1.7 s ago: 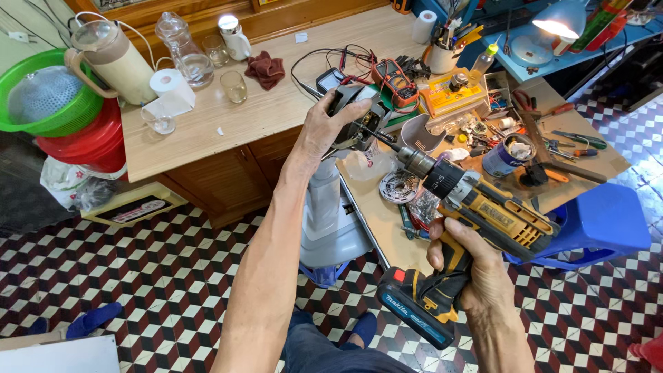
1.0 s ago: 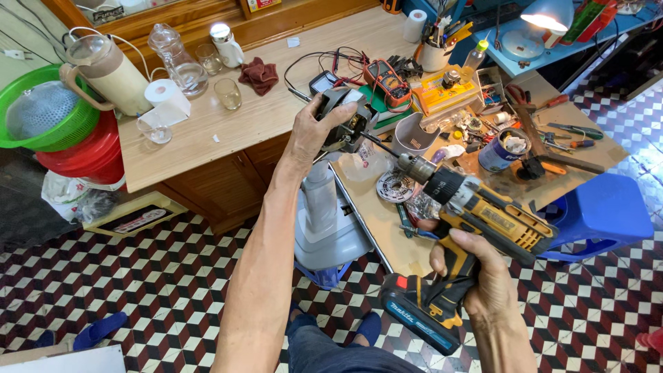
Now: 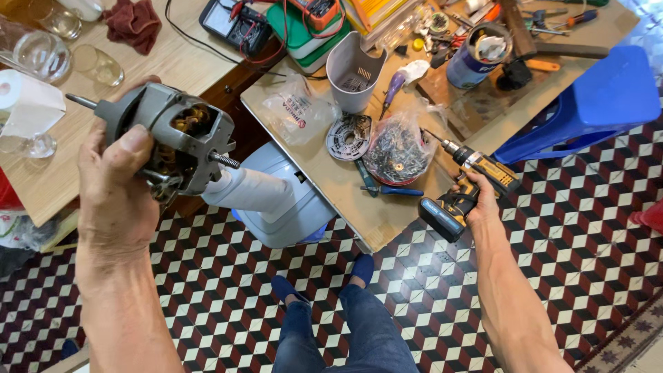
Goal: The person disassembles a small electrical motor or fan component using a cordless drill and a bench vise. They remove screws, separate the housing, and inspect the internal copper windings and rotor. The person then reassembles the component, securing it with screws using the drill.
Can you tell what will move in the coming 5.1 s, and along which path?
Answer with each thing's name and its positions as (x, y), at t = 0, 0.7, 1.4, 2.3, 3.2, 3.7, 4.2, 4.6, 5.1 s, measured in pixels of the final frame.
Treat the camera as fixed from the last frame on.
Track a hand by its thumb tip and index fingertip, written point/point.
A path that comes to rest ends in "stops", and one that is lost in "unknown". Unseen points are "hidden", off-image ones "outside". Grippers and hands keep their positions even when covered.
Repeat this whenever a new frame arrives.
yellow and black cordless drill: (474, 184) (442, 178) stops
motor housing with copper stator windings: (178, 140) (177, 143) (153, 171) (193, 160) (187, 164) (187, 166) (184, 159) (186, 143) (191, 147)
motor end cover with rotor and shaft: (122, 116) (124, 120) (108, 154) (152, 138) (152, 131) (157, 133) (149, 124) (137, 118) (145, 127)
left hand: (136, 135)/(145, 90) (144, 138)/(157, 94) (159, 159)/(173, 109) (142, 169)/(175, 111) (126, 174)/(178, 110) (135, 175)/(190, 112) (150, 160)/(185, 106) (156, 141)/(169, 87) (159, 139)/(184, 96)
right hand: (469, 173)/(463, 170) (440, 176)/(437, 179) (151, 217)/(147, 206) (251, 129)/(244, 141) (246, 151)/(242, 148) (239, 167)/(236, 174) (321, 184)/(318, 186) (357, 186)/(361, 184) (269, 194)/(295, 138)

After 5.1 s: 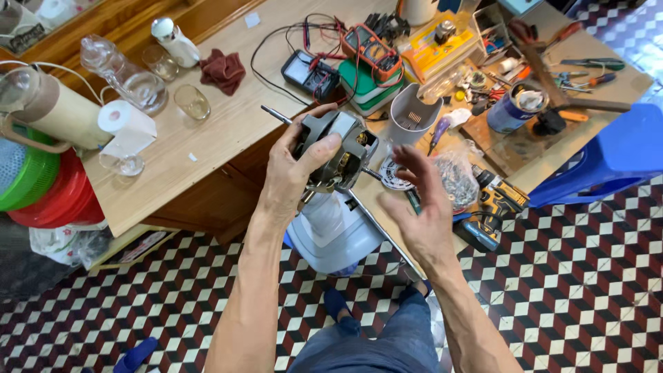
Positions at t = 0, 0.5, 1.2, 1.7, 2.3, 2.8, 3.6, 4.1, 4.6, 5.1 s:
motor housing with copper stator windings: (342, 151) (343, 163) (347, 163) (347, 164) (347, 165) (348, 164) (338, 153) (338, 160) (333, 153) (336, 161)
motor end cover with rotor and shaft: (309, 133) (314, 140) (318, 138) (316, 139) (318, 141) (320, 139) (305, 136) (306, 144) (305, 141) (310, 147)
left hand: (331, 142)/(333, 110) (333, 147)/(336, 117) (336, 145)/(336, 116) (335, 145)/(339, 121) (335, 148)/(341, 122) (339, 146)/(342, 123) (311, 128)/(339, 117) (314, 149)/(336, 117) (250, 136)/(265, 129) (279, 133)/(314, 122)
right hand: (381, 198)/(406, 152) (331, 206)/(368, 126) (333, 203)/(368, 128) (329, 204)/(365, 134) (332, 207)/(374, 134) (329, 204)/(374, 120) (319, 198)/(356, 106) (318, 200)/(353, 109) (319, 196)/(349, 106) (316, 203)/(352, 117)

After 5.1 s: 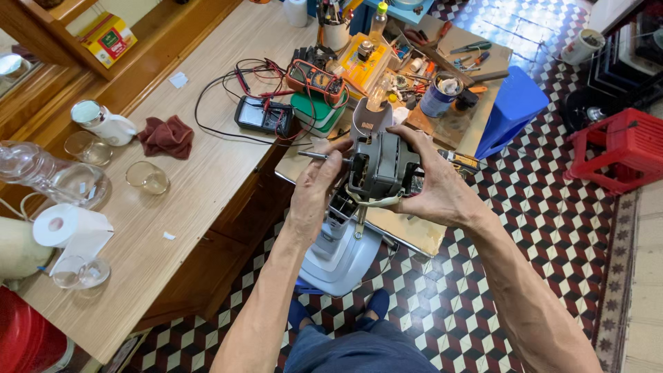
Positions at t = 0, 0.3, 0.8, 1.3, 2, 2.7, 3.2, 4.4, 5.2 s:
motor housing with copper stator windings: (392, 166) (388, 167) (396, 164) (393, 177) (356, 179) (349, 166) (347, 164) (321, 168) (295, 177)
motor end cover with rotor and shaft: (364, 163) (360, 165) (369, 158) (374, 158) (375, 162) (379, 164) (377, 165) (366, 170) (369, 170)
left hand: (339, 158)/(353, 143) (327, 150)/(351, 151) (336, 140)/(359, 141) (374, 225)/(351, 187) (386, 207)/(324, 142) (372, 199)/(342, 125) (358, 203)/(351, 133) (331, 198)/(324, 132) (302, 207)/(300, 145)
right hand: (385, 207)/(393, 127) (385, 211)/(391, 128) (381, 207)/(404, 127) (358, 205)/(418, 143) (384, 230)/(394, 179) (382, 191)/(379, 134) (393, 179)/(386, 167) (394, 182)/(383, 167) (396, 182)/(388, 168)

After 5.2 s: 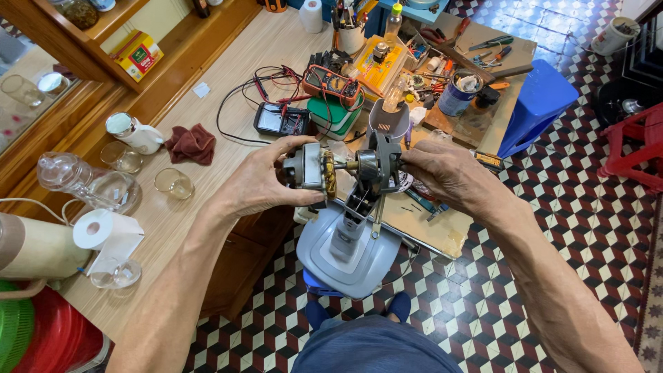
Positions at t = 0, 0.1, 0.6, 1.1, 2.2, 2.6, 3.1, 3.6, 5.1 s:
motor housing with copper stator windings: (310, 172) (308, 172) (303, 180) (305, 195) (305, 197) (309, 193) (320, 194) (311, 192) (312, 186)
motor end cover with rotor and shaft: (381, 163) (382, 163) (382, 164) (378, 162) (375, 149) (375, 149) (375, 149) (375, 149) (357, 132)
left hand: (317, 200)/(313, 141) (313, 201)/(312, 144) (288, 196)/(299, 150) (281, 210)/(304, 169) (294, 214)/(300, 177) (297, 211)/(304, 175) (305, 212)/(312, 171) (286, 206)/(317, 169) (276, 188)/(328, 166)
right hand: (409, 175)/(401, 162) (412, 177)/(401, 160) (412, 174)/(406, 160) (409, 170)/(401, 148) (409, 228)/(410, 224) (403, 216)/(405, 212) (406, 217)/(406, 219) (409, 236)/(416, 225) (322, 166)/(323, 144)

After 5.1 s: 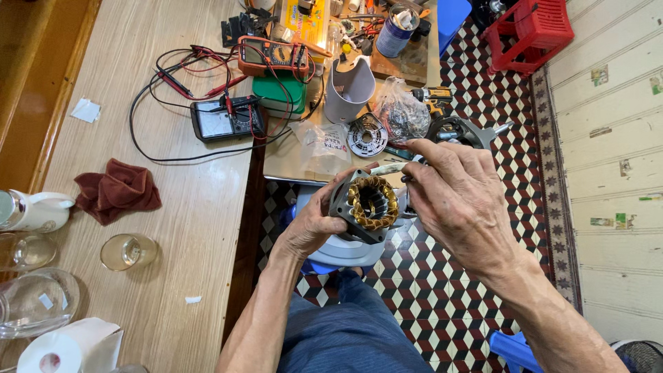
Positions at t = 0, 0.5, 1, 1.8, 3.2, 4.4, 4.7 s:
motor housing with copper stator windings: (368, 205) (368, 202) (386, 207) (380, 214) (436, 190) (451, 192) (448, 188)
motor end cover with rotor and shaft: (456, 138) (449, 153) (450, 167) (444, 188) (443, 172) (440, 171) (473, 175)
left hand: (343, 230)/(359, 171) (352, 235)/(359, 166) (383, 248)/(375, 168) (382, 253)/(360, 177) (461, 226)/(420, 154) (476, 225)/(448, 149) (474, 223)/(437, 148)
right hand: (411, 188)/(411, 164) (454, 194)/(461, 156) (498, 136)/(486, 132) (491, 174)/(474, 172) (485, 158)/(467, 158) (462, 152)/(468, 169) (511, 130)/(480, 135)

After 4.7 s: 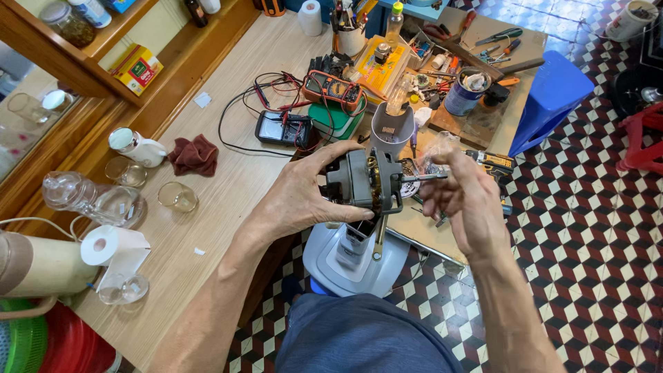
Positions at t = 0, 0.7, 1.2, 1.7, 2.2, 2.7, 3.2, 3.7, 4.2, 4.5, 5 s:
motor housing with copper stator windings: (353, 180) (360, 185) (359, 183) (356, 185) (360, 186) (364, 185) (362, 187) (364, 188) (365, 186) (368, 185) (377, 194)
motor end cover with rotor and shaft: (386, 181) (385, 170) (377, 166) (381, 177) (390, 181) (393, 181) (391, 184) (392, 185) (393, 182) (392, 179) (383, 174)
left hand: (366, 220)/(358, 146) (392, 214)/(346, 149) (388, 207)/(345, 150) (377, 221)/(350, 152) (378, 220)/(359, 149) (386, 223)/(368, 145) (383, 229)/(364, 142) (383, 231)/(362, 139) (388, 233)/(373, 142) (401, 228)/(367, 146) (367, 212)/(353, 149)
right hand: (454, 159)/(434, 161) (354, 229)/(418, 169) (354, 221)/(397, 170) (391, 216)/(385, 133) (400, 207)/(373, 144) (400, 208)/(376, 144) (399, 215)/(375, 153) (399, 215)/(378, 155) (399, 217)/(402, 162) (384, 245)/(413, 183) (382, 234)/(417, 161)

